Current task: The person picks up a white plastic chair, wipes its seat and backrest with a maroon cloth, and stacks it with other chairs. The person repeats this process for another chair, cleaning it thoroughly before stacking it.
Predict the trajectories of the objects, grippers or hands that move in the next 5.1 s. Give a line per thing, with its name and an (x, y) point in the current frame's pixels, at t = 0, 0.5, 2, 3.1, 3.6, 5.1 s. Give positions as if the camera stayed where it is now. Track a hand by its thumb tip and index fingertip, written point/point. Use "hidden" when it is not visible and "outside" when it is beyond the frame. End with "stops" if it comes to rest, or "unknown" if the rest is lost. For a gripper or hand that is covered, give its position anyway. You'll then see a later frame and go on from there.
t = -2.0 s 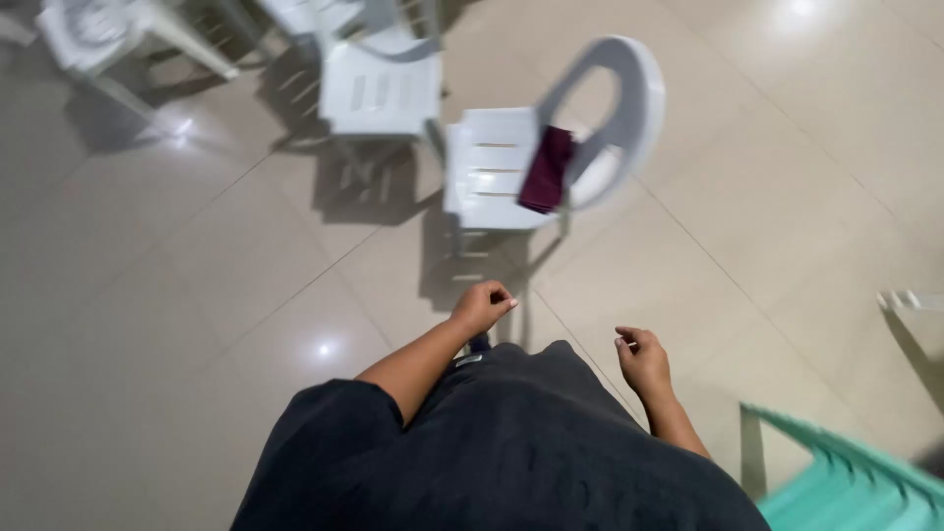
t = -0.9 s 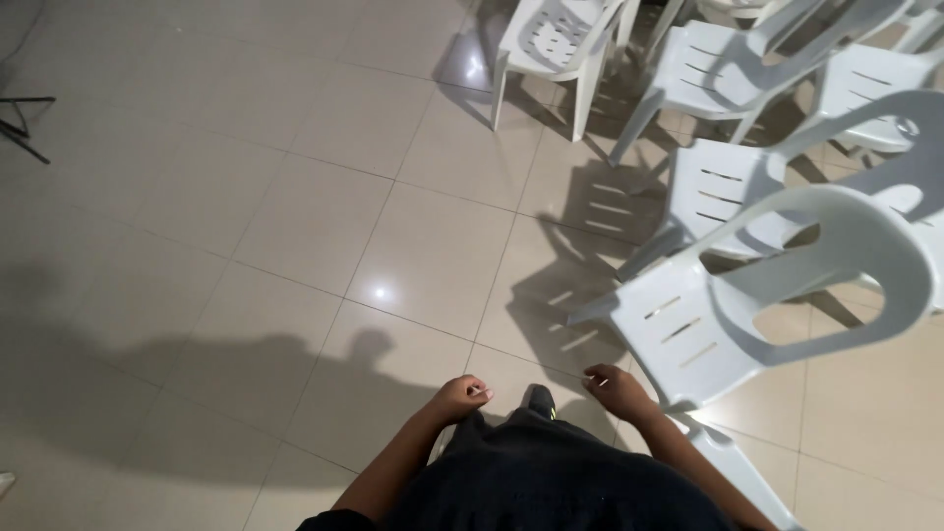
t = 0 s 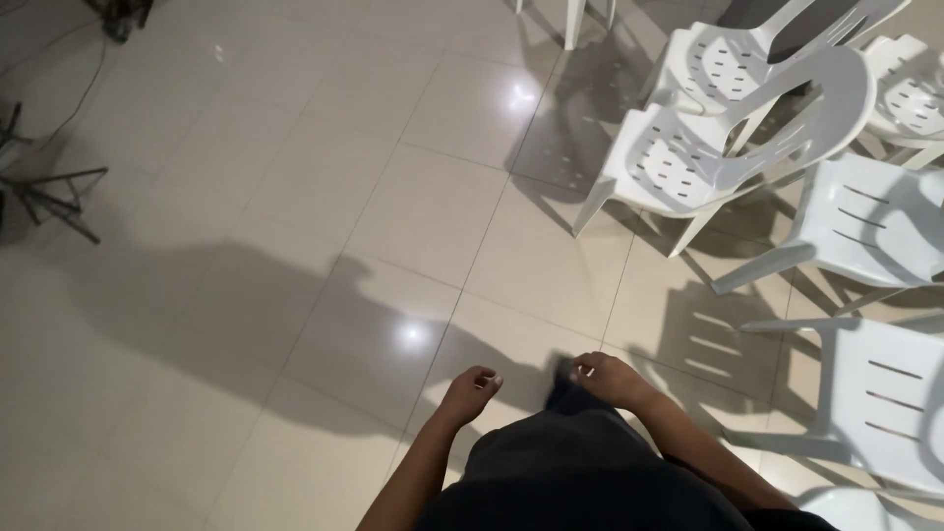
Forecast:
white plastic chair with perforated seat: (568, 12) (568, 12) (568, 12) outside outside (443, 360)
left hand: (501, 379)/(491, 374) (461, 199)/(458, 208) outside outside outside (482, 324)/(505, 332)
right hand: (574, 376)/(575, 364) (559, 173)/(563, 170) outside outside outside (325, 366)/(344, 361)

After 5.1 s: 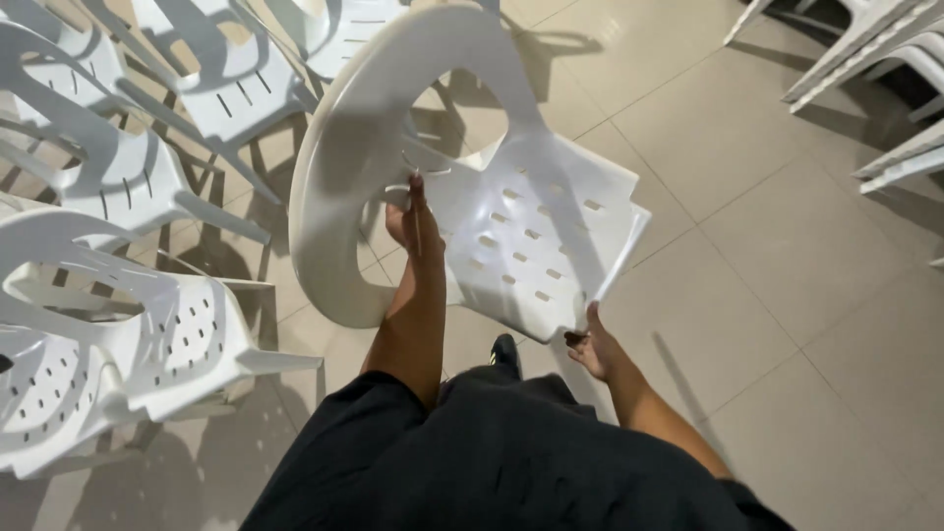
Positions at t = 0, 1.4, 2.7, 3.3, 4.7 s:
white plastic chair with perforated seat: (479, 221) outside outside outside hidden
grey-white plastic chair with slotted seat: (347, 30) (347, 30) outside outside outside
left hand: (417, 184)/(408, 183) outside outside outside unknown
right hand: (596, 309)/(584, 327) outside outside outside (433, 45)/(439, 58)

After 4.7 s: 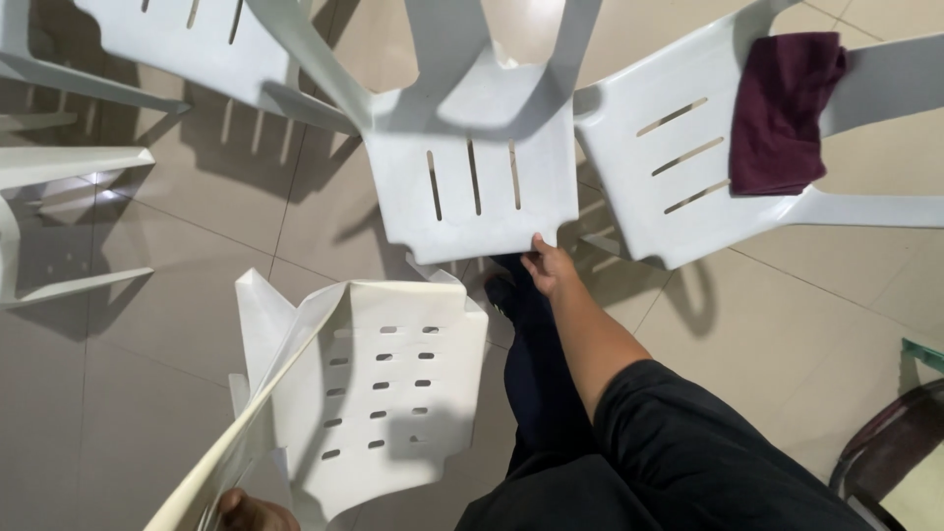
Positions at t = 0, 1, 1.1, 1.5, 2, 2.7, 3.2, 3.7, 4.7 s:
white plastic chair with perforated seat: hidden outside outside outside outside outside outside (569, 298) (516, 215)
grey-white plastic chair with slotted seat: (472, 125) (522, 178) stops
grey-white plastic chair with slotted seat: (723, 148) (811, 186) (834, 179) (929, 201) outside outside outside stops
right hand: (540, 231)/(539, 233) outside outside outside outside outside (814, 200)/(769, 188) (926, 40)/(848, 75) (831, 10)/(803, 10)

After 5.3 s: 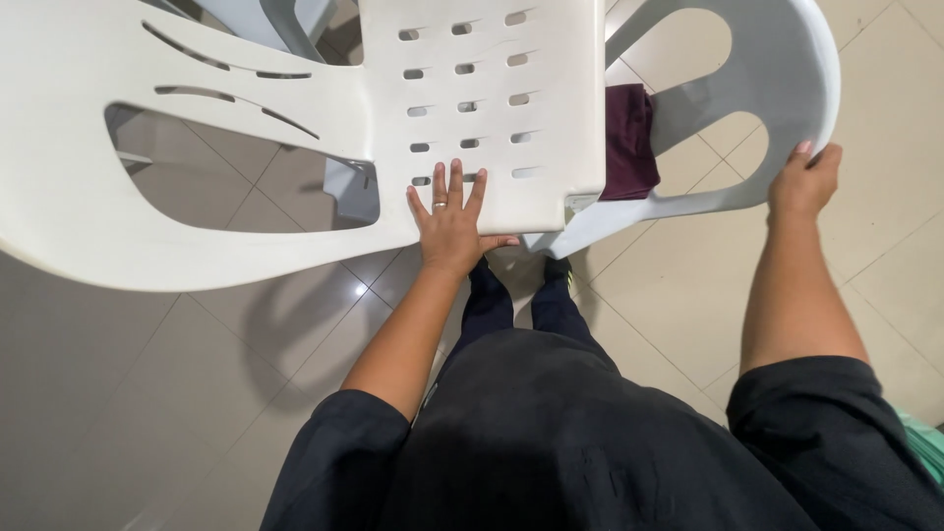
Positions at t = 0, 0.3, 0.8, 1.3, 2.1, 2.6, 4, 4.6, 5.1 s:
white plastic chair with perforated seat: (381, 118) (384, 112) (380, 104) (401, 69) (391, 111) (373, 119) (395, 105) (394, 109) (373, 92)
grey-white plastic chair with slotted seat: (686, 118) (672, 144) (683, 144) stops
maroon cloth: (628, 142) (628, 142) (628, 142) (644, 118) (525, 149) (428, 211) (490, 111) (486, 112) (379, 142)
left hand: (520, 249)/(483, 172) (520, 243)/(483, 169) (520, 241)/(480, 167) (548, 195)/(501, 137) (499, 201)/(462, 156) (480, 217)/(451, 169) (470, 177)/(436, 161) (471, 177)/(439, 157) (473, 183)/(428, 158)
right hand: (800, 142)/(810, 145) (771, 201)/(770, 207) (645, 162)/(653, 144) (588, 171)/(612, 145) (530, 168)/(525, 131) (453, 222)/(442, 184) (473, 154)/(471, 113) (477, 157)/(471, 117) (420, 204)/(385, 166)

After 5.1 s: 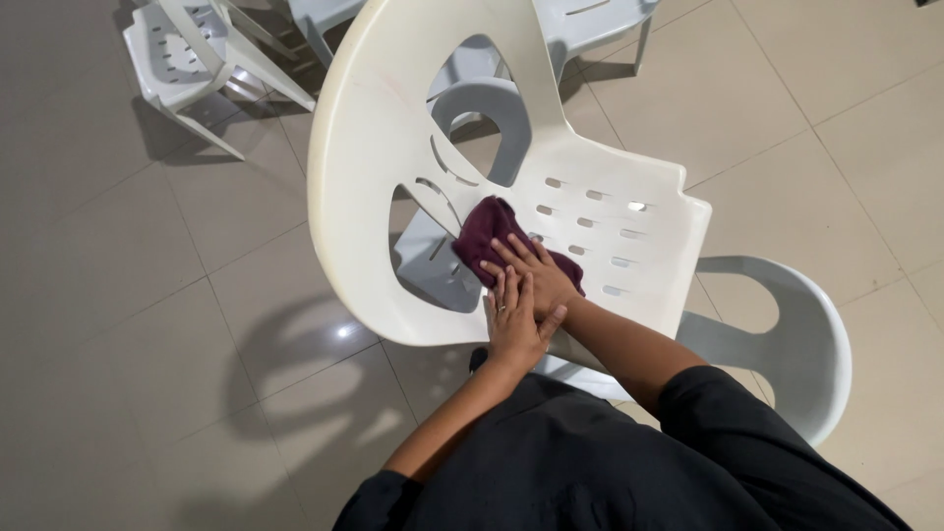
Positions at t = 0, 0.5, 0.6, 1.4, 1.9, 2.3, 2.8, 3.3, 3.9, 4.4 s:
white plastic chair with perforated seat: (509, 207) (507, 225) (506, 227) (509, 217) (511, 225) (503, 225) (508, 227) (506, 228) (509, 232) (518, 234)
maroon cloth: (509, 251) (550, 169) (584, 166) (494, 270) (631, 289) (568, 196) (682, 193) (678, 209) (620, 323) (634, 378)
left hand: (564, 310)/(525, 271) (570, 309)/(516, 281) (570, 309)/(515, 281) (541, 311)/(522, 272) (573, 340)/(541, 290) (568, 354)/(540, 297) (569, 354)/(539, 296) (563, 355)/(536, 297) (557, 371)/(543, 293) (556, 394)/(549, 298)
right hand: (499, 304)/(484, 261) (535, 190)/(533, 159) (561, 185)/(565, 153) (486, 316)/(475, 279) (605, 320)/(608, 286) (543, 226)/(547, 194) (640, 194)/(666, 162) (652, 211)/(676, 185) (583, 352)/(609, 334) (619, 378)/(632, 365)

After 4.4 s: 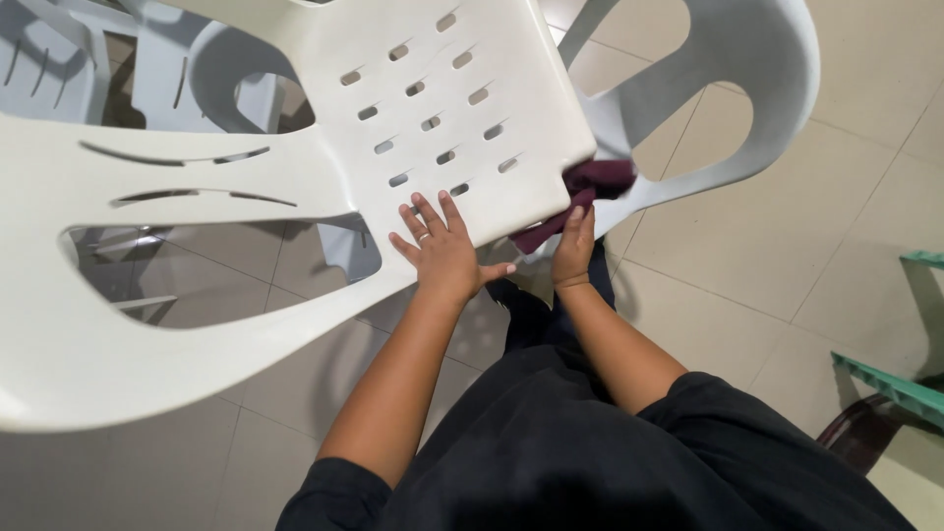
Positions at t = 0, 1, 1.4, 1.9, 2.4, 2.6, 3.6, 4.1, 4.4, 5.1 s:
white plastic chair with perforated seat: (347, 162) (340, 165) (336, 177) (251, 260) (234, 244) (217, 244) (136, 205) (156, 223) (193, 225) (191, 247)
maroon cloth: (583, 196) (583, 175) (483, 192) (382, 307) outside outside (281, 56) (338, 196) (134, 156) (300, 222)
left hand: (515, 274)/(437, 195) (514, 279)/(438, 195) (472, 251)/(446, 198) outside outside outside (92, 249)/outside (67, 238)/outside (59, 234)/outside (52, 239)/outside
right hand: (568, 208)/(575, 185) (570, 206)/(567, 182) (486, 245)/(476, 209) (385, 288)/(374, 284) outside outside (289, 75)/(281, 9) (336, 206)/(307, 173) (168, 250)/(137, 182) (290, 249)/(267, 216)

